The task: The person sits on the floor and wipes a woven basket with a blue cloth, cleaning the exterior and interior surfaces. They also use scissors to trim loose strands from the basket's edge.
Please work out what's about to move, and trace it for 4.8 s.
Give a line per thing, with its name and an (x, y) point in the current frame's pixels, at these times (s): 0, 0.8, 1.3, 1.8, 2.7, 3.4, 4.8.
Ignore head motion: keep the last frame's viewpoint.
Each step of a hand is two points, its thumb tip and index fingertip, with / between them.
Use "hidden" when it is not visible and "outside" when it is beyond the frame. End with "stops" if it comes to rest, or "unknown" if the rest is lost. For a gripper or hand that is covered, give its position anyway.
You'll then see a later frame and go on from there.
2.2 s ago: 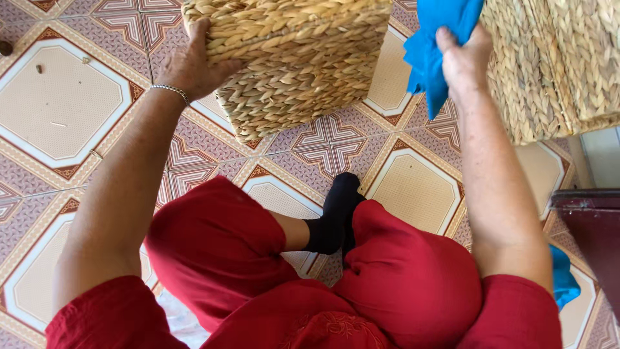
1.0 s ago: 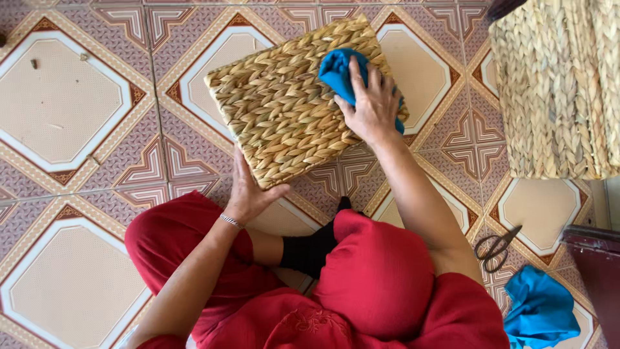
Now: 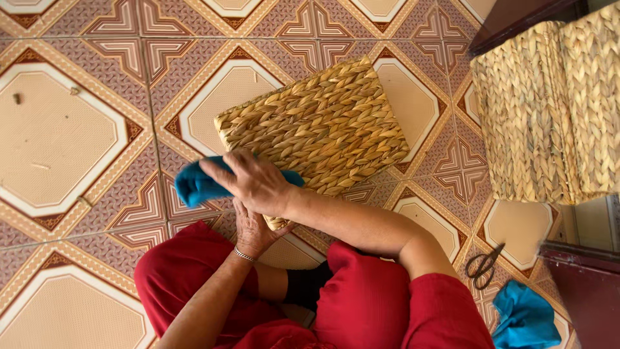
small woven basket with handle slots: (312, 136) (315, 139) (312, 136) (296, 119) stops
small folded blue cloth: (211, 180) (294, 199) (271, 198) (349, 111) hidden (318, 170) (340, 130)
larger blue cloth with hem band: (524, 317) (524, 317) (524, 317) (524, 317) (555, 317) (495, 116) outside
left hand: (296, 224)/(253, 181) (293, 214)/(260, 187) (295, 215)/(255, 185) (271, 226)/(226, 199) unknown
right hand: (239, 163)/(218, 147) (317, 203)/(311, 192) (298, 209)/(287, 189) (349, 143)/(353, 133) (522, 303)/(564, 320) (495, 159)/(518, 142) (334, 129)/(328, 112)

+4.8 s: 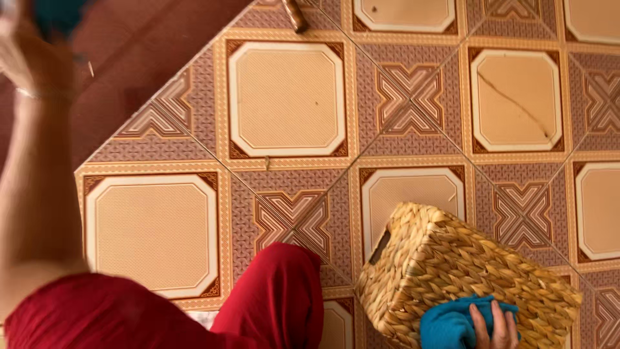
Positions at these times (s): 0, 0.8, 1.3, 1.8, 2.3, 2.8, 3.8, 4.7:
small woven basket with handle slots: (463, 286) (463, 286) (463, 286) (463, 286) (463, 286) (511, 294) (522, 296) (480, 268)
small folded blue cloth: (463, 324) (474, 322) (459, 314) (454, 294) (545, 302) (451, 272) (494, 281) (425, 265)
larger blue cloth with hem band: (56, 17) (335, 111) (461, 153) (455, 166) (448, 183) (437, 206) stops
right hand: (463, 323)/(474, 306) (470, 331)/(489, 303) (456, 327)/(478, 297) (446, 332)/(485, 296) (550, 305)/(567, 318) (473, 307)/(488, 298) (481, 322)/(520, 316) (442, 302)/(456, 292)

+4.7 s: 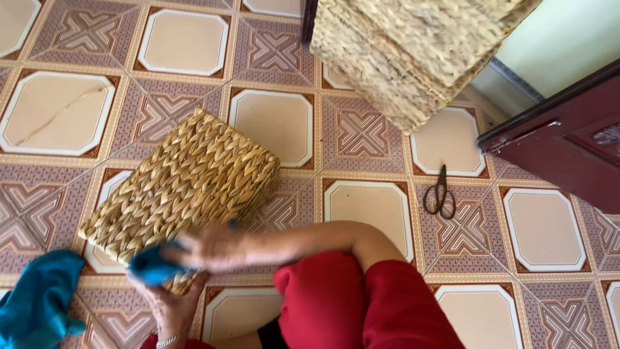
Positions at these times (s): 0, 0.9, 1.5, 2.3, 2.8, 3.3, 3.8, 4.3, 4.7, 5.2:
small woven basket with handle slots: (182, 196) (185, 196) (162, 195) (196, 211) (202, 195) (188, 208) (186, 222) (200, 203) (189, 218) (194, 207)
small folded blue cloth: (158, 262) (270, 125) (291, 113) (245, 122) (127, 258) (176, 169) (236, 133) (136, 254) (231, 140) (192, 175)
left hand: (205, 277)/(156, 259) (126, 229)/(91, 224) (144, 261)/(52, 264) (210, 272)/(157, 269) (205, 277)/(143, 277) (82, 267)/(66, 259) (90, 254)/(98, 262) (94, 257)/(93, 253) (104, 248)/(107, 251) (99, 246)/(108, 250)
right hand: (193, 247)/(174, 243) (265, 141)/(266, 129) (276, 130)/(281, 117) (252, 137)/(251, 127) (163, 240)/(136, 230) (192, 203)/(193, 180) (244, 149)/(235, 122) (174, 247)/(157, 238) (234, 174)/(246, 126) (216, 190)/(211, 173)

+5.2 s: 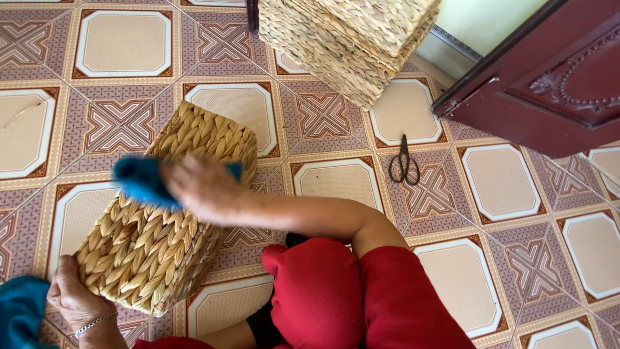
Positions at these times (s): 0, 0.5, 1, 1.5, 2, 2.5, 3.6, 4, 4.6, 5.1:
small woven basket with handle slots: (167, 213) (168, 215) (174, 205) (189, 201) (176, 216) (183, 194) (152, 197) (166, 193) (165, 195) (168, 203)
small folded blue cloth: (150, 181) (170, 156) (115, 332) (127, 229) (195, 129) (127, 304) (222, 117) (205, 238) (209, 256) (232, 180)
left hand: (71, 270)/(83, 271) (67, 271)/(85, 276) (64, 271)/(94, 267) (80, 257)/(91, 266) (65, 262)/(79, 268) (74, 258)/(97, 265) (201, 258)/(193, 272) (222, 259)/(208, 269) (221, 268)/(206, 262) (144, 267)/(114, 271)
right hand: (180, 192)/(171, 176) (191, 161)/(175, 148) (145, 296)/(110, 297) (172, 226)/(159, 218) (212, 140)/(195, 124) (162, 267)/(127, 268) (234, 133)/(234, 122) (232, 225)/(213, 217) (244, 243)/(211, 235) (248, 189)/(233, 167)

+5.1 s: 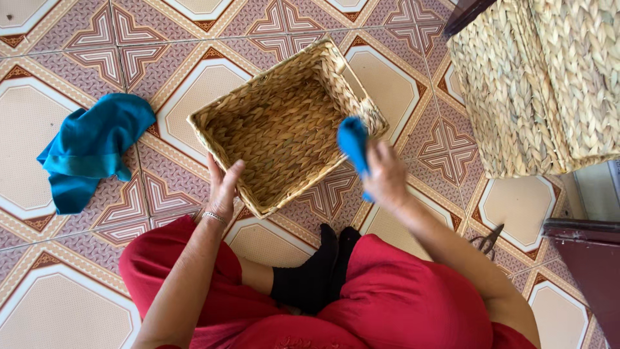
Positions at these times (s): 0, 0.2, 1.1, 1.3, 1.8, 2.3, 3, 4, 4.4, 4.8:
small woven basket with handle slots: (286, 126) (285, 123) (262, 162) (246, 169) (254, 171) (256, 168) (266, 154) (263, 163) (278, 153) (257, 156)
small folded blue cloth: (355, 147) (310, 192) (352, 89) (378, 153) (349, 90) (380, 144) (386, 161) (332, 80) (205, 115) (220, 222)
left hand: (238, 162)/(204, 147) (244, 176)/(218, 145) (228, 183)/(202, 151) (229, 176)/(200, 144) (233, 175)/(204, 144) (233, 166)/(207, 140) (219, 168)/(203, 148) (230, 174)/(209, 145) (195, 162)/(211, 141) (195, 164)/(209, 146)
right hand: (360, 164)/(367, 138) (328, 200)/(322, 177) (357, 105)/(355, 70) (389, 159)/(375, 132) (367, 98)/(356, 66) (393, 148)/(380, 121) (395, 163)/(376, 139) (325, 92)/(329, 73) (241, 138)/(223, 104) (252, 215)/(215, 215)

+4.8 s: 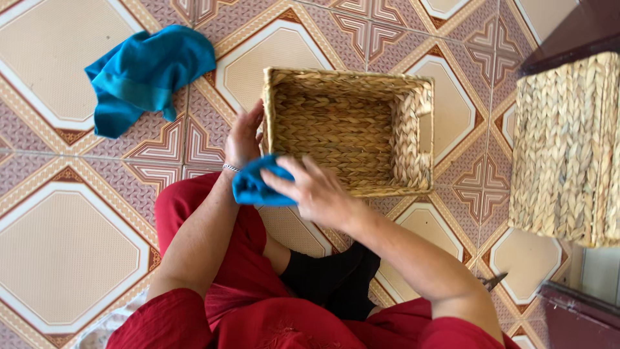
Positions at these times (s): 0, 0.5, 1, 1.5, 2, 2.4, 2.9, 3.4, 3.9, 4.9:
small woven basket with handle slots: (347, 133) (318, 151) (315, 154) (321, 159) (321, 159) (334, 129) (344, 146) (473, 187) (536, 182) (568, 184)
small folded blue cloth: (262, 182) (334, 126) (265, 205) (258, 196) (262, 227) (357, 194) (420, 232) (492, 139) (394, 160) (471, 72)
left hand: (245, 113)/(262, 101) (260, 117)/(260, 110) (268, 113)/(267, 115) (237, 110)/(241, 107) (244, 110)/(246, 109) (279, 126)/(280, 118) (301, 124)/(286, 69) (367, 219)/(360, 128) (375, 213)/(359, 127) (430, 152)/(461, 140)
right hand: (293, 187)/(261, 173) (326, 142)/(328, 124) (290, 207)/(262, 187) (282, 206)/(257, 185) (271, 228)/(255, 194) (355, 204)/(350, 161) (447, 271)/(418, 195) (485, 169)/(501, 104) (384, 199)/(407, 166) (456, 94)/(506, 41)

